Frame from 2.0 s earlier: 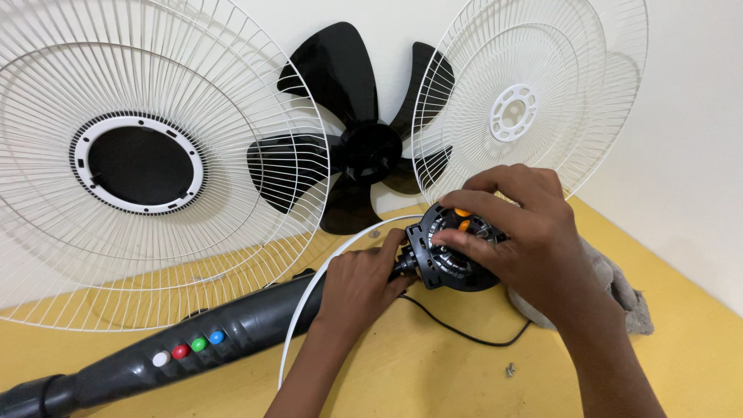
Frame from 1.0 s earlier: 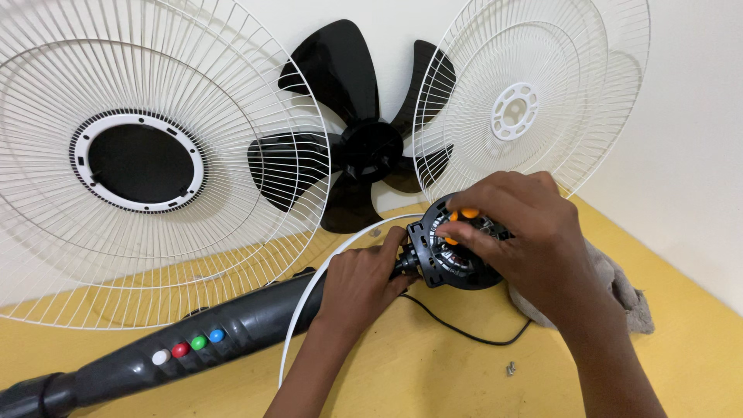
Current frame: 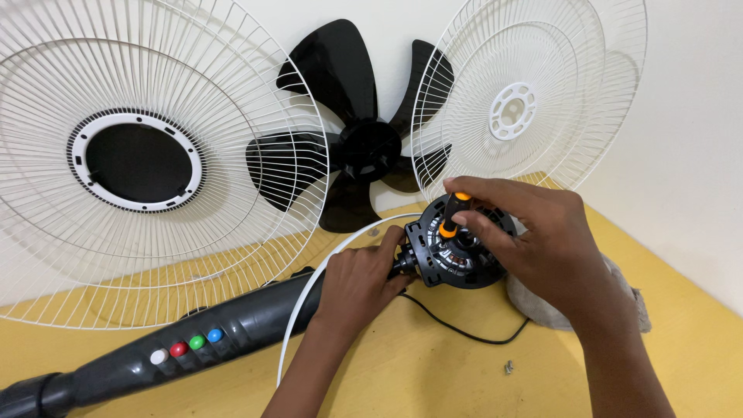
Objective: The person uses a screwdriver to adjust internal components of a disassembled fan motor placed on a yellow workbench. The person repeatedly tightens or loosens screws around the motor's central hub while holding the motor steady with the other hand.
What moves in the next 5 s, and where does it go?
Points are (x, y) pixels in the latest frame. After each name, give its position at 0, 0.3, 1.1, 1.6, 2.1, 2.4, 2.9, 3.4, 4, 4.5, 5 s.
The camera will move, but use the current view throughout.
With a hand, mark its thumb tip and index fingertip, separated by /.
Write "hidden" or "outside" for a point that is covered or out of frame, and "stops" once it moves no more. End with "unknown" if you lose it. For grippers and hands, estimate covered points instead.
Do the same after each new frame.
orange and black screwdriver: (455, 214) (463, 219) (449, 219) (450, 214) (455, 216) (454, 216) (449, 218) (451, 210) (449, 215) (566, 170) (558, 175)
right hand: (454, 221)/(452, 183) (445, 233)/(472, 203) (445, 228)/(443, 196) (456, 220)/(446, 186) (457, 229)/(446, 195) (445, 233)/(442, 195) (443, 228)/(450, 193) (437, 226)/(450, 187) (436, 226)/(439, 193) (533, 168)/(532, 155) (454, 234)/(464, 196)

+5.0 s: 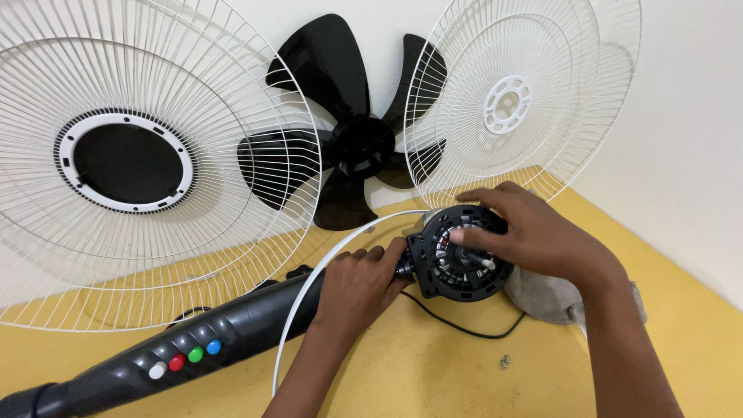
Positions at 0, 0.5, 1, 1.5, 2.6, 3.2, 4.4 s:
orange and black screwdriver: (556, 172) (549, 176) (543, 179) (526, 217) (528, 218) (526, 220) (510, 231)
left hand: (409, 283)/(396, 244) (412, 286)/(397, 245) (410, 285)/(397, 246) (406, 282)/(395, 251) (407, 282)/(395, 249) (405, 284)/(396, 232) (404, 279)/(404, 218)
right hand: (451, 233)/(461, 193) (474, 233)/(480, 212) (523, 190)/(507, 163) (494, 228)/(498, 215) (494, 229)/(503, 226) (494, 235)/(500, 222) (485, 277)/(472, 201)

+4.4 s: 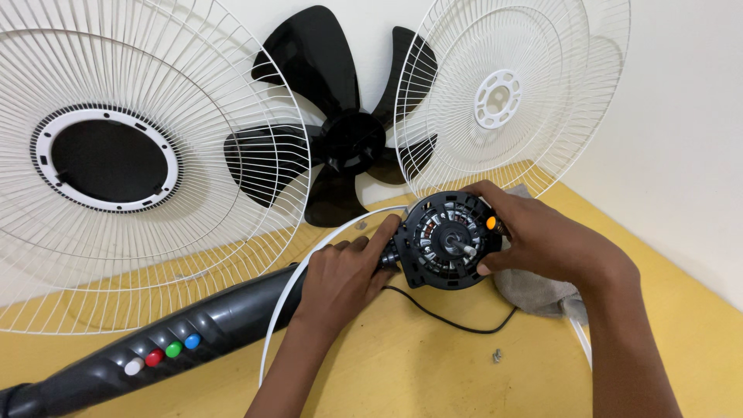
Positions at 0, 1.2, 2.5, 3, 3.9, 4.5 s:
orange and black screwdriver: (497, 224) (539, 232) (479, 228) (483, 239) (491, 240) (492, 240)
black fan motor with stand column: (450, 240) (432, 241) (428, 231) (428, 234) (431, 235) (436, 247)
left hand: (392, 275)/(391, 213) (382, 277)/(376, 216) (381, 270)/(363, 250) (388, 270)/(366, 239) (388, 278)/(369, 243) (387, 287)/(372, 251)
right hand: (472, 271)/(459, 195) (461, 299)/(435, 188) (443, 289)/(447, 186) (437, 288)/(458, 200) (445, 289)/(465, 197) (454, 291)/(453, 201)

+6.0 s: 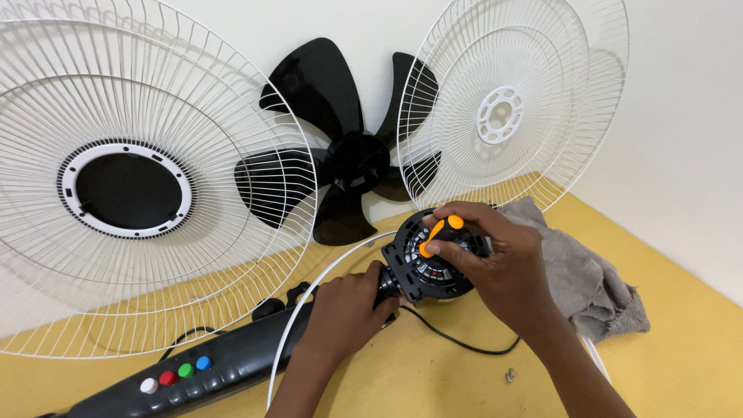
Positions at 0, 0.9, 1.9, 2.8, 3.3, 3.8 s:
orange and black screwdriver: (440, 236) (429, 237) (507, 260) hidden hidden hidden
black fan motor with stand column: (434, 257) (434, 260) (450, 257) stops
left hand: (403, 303)/(378, 273) (403, 303)/(378, 271) (398, 298)/(377, 265) (400, 292)/(382, 257) (402, 297)/(393, 230) (401, 297)/(391, 235)
right hand: (430, 247)/(436, 215) (420, 249)/(423, 213) (478, 315)/(457, 208) (470, 316)/(463, 205) stops

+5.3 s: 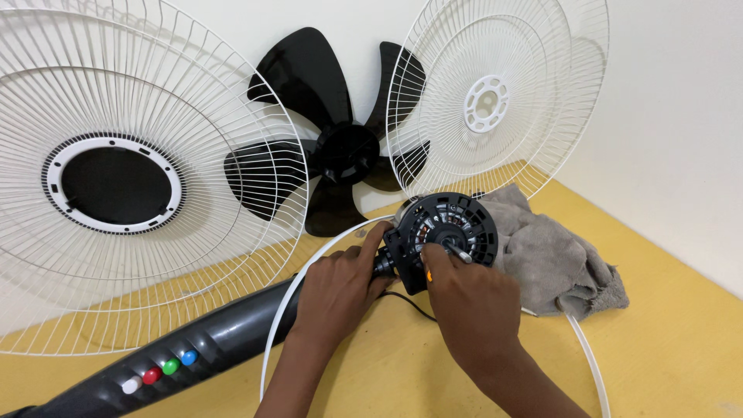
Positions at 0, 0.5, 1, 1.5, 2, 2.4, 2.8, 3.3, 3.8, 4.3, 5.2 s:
orange and black screwdriver: (430, 276) (428, 279) (435, 280) (490, 195) (469, 202) (453, 215) (455, 214) (454, 213) (477, 191) (506, 228) (438, 280)
black fan motor with stand column: (446, 238) (445, 238) (449, 241) (450, 253) (448, 253) (448, 255) (448, 257) (448, 257) (450, 259) (453, 255) (450, 244)
left hand: (392, 282)/(382, 222) (392, 284)/(382, 225) (396, 288)/(386, 231) (398, 292)/(387, 233) (399, 292)/(386, 234) (401, 298)/(384, 239) (402, 299)/(386, 241) (402, 301)/(386, 242) (401, 302)/(388, 242) (397, 295)/(386, 235) (400, 295)/(385, 235)
right hand: (440, 268)/(432, 256) (431, 266)/(439, 262) (428, 272)/(433, 252) (488, 195)/(484, 168) (465, 207)/(458, 176) (457, 229)/(447, 201) (465, 227)/(448, 199) (447, 224)/(443, 179) (488, 202)/(481, 169) (465, 233)/(462, 208) (445, 285)/(449, 279)

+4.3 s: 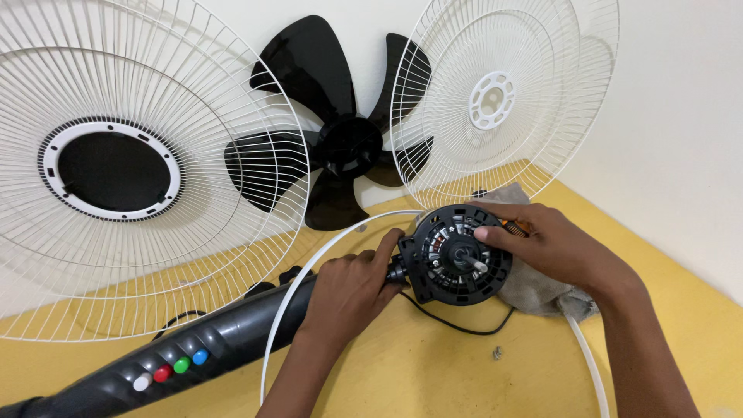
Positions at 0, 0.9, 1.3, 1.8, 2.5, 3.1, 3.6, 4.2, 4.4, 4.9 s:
orange and black screwdriver: (515, 228) (444, 277) (439, 267) (523, 319) (527, 317) (547, 203) (539, 208) stops
right hand: (474, 232)/(470, 205) (452, 283)/(456, 277) (437, 268)/(442, 258) (444, 276)/(448, 263) (442, 280)/(444, 261) (517, 196)/(513, 199) (510, 199)/(512, 205) stops

